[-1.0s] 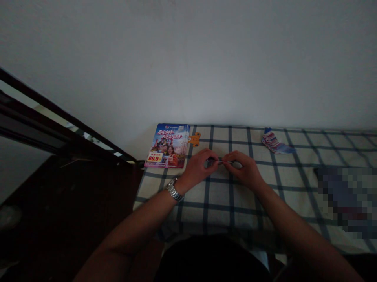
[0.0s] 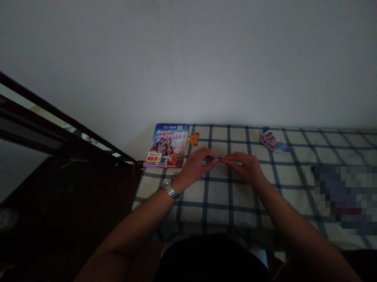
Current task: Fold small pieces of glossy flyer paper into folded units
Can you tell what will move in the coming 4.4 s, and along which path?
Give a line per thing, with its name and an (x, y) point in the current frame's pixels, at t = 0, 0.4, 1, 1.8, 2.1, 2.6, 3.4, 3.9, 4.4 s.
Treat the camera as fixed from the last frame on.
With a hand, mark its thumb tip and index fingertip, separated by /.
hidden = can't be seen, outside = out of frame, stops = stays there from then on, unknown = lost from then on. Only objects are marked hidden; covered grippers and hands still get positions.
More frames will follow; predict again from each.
left hand: (217, 161)/(217, 161) (215, 159)/(215, 159) (216, 159)/(215, 159) (216, 162)/(215, 161) (214, 158)/(213, 157) (219, 162)/(218, 159) (221, 160)/(219, 150) stops
right hand: (225, 163)/(222, 162) (227, 160)/(225, 158) (228, 160)/(227, 160) (226, 160)/(228, 158) (226, 159)/(230, 159) (222, 162)/(222, 160) (220, 165)/(220, 157) stops

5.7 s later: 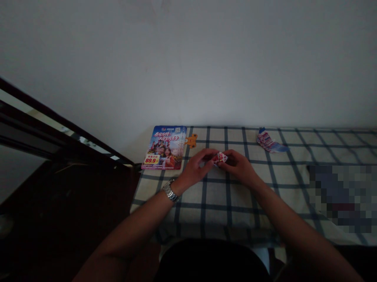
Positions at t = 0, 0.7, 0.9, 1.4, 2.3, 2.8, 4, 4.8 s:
small folded flyer piece with red price print: (220, 158) (218, 160) (217, 160) (217, 163) (217, 166) (218, 165) (218, 159) (218, 160)
left hand: (215, 162)/(219, 153) (214, 158)/(213, 157) (216, 160)/(216, 158) (216, 158)/(214, 161) (217, 160)/(218, 160) (215, 160)/(216, 161) (214, 159)/(213, 160) (213, 158)/(212, 159)
right hand: (219, 165)/(221, 159) (216, 166)/(218, 168) (217, 166)/(219, 170) (216, 167)/(217, 171) (219, 161)/(219, 171) (216, 169)/(216, 171) (216, 166)/(219, 166) (217, 168)/(217, 164)

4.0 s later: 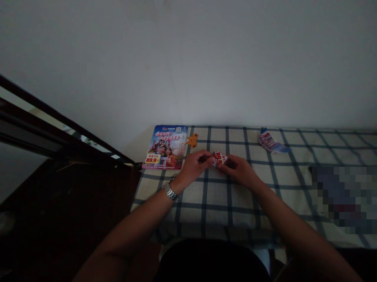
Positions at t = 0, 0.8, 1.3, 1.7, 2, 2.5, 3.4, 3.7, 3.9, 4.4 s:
left hand: (215, 159)/(214, 160) (214, 158)/(213, 159) (216, 161)/(217, 159) (218, 163)/(218, 161) (217, 162)/(217, 161) (213, 157)/(213, 155) (201, 148)/(200, 149) (202, 147)/(200, 148) (205, 150)/(203, 148) (213, 157)/(205, 155)
right hand: (217, 167)/(220, 167) (217, 169)/(218, 164) (221, 164)/(220, 161) (221, 163)/(219, 161) (221, 163)/(219, 161) (225, 159)/(223, 156) (232, 152)/(233, 152) (232, 150)/(234, 151) (232, 151)/(234, 151) (231, 153)/(232, 153)

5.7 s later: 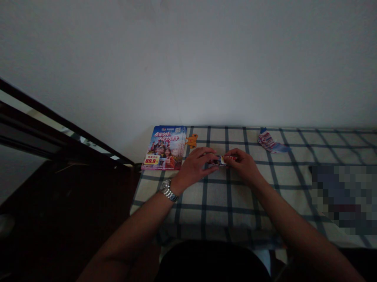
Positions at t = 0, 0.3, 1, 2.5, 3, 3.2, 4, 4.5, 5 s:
left hand: (218, 168)/(219, 159) (216, 165)/(220, 160) (216, 163)/(216, 162) (215, 160)/(215, 161) (217, 164)/(217, 163) stops
right hand: (224, 158)/(226, 158) (224, 158)/(227, 158) (220, 168)/(219, 159) (221, 164)/(222, 161) (222, 165)/(222, 163) stops

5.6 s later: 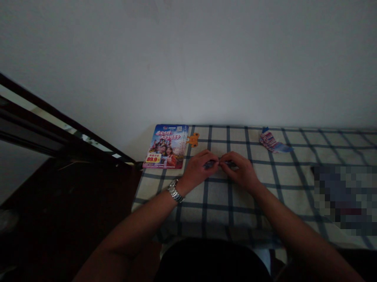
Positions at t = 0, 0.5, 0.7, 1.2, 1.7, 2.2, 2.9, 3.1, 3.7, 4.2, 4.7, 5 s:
small folded flyer piece with red price print: (219, 162) (220, 162) (219, 162) (219, 161) (219, 162) (216, 155) (224, 154) (224, 154) (224, 156) (223, 154) stops
left hand: (217, 163)/(218, 164) (218, 163)/(218, 163) (217, 162)/(218, 163) (216, 161)/(216, 162) (217, 163)/(217, 162) (211, 155)/(211, 156) (219, 164)/(220, 159) (220, 164)/(221, 159) (219, 162)/(220, 159) (221, 165)/(221, 157) (218, 164)/(218, 158) (217, 163)/(216, 159)
right hand: (222, 164)/(221, 165) (223, 163)/(222, 163) (223, 163)/(221, 162) (225, 161)/(224, 161) (225, 164)/(224, 165) (226, 160)/(227, 151) (222, 161)/(223, 160) (222, 162)/(223, 160) (223, 161)/(225, 161) (223, 161)/(226, 161) stops

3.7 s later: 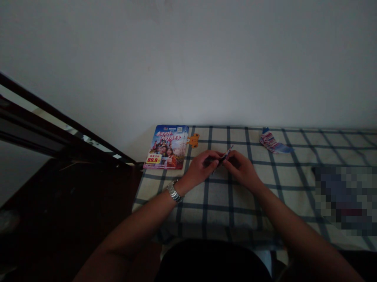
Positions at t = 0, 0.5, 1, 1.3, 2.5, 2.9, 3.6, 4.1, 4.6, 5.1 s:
left hand: (220, 163)/(221, 159) (221, 166)/(222, 157) (218, 165)/(219, 158) (217, 164)/(216, 160) (217, 163)/(216, 159) (218, 164)/(216, 159) (216, 162)/(215, 156) (217, 163)/(217, 153) (216, 163)/(221, 155) (212, 157)/(213, 148)
right hand: (224, 162)/(226, 162) (223, 162)/(227, 161) (223, 163)/(227, 160) (223, 162)/(229, 160) (223, 163)/(231, 155) (222, 164)/(229, 151) (222, 164)/(230, 149) (221, 164)/(227, 143) (228, 157)/(229, 152) (227, 158)/(229, 153)

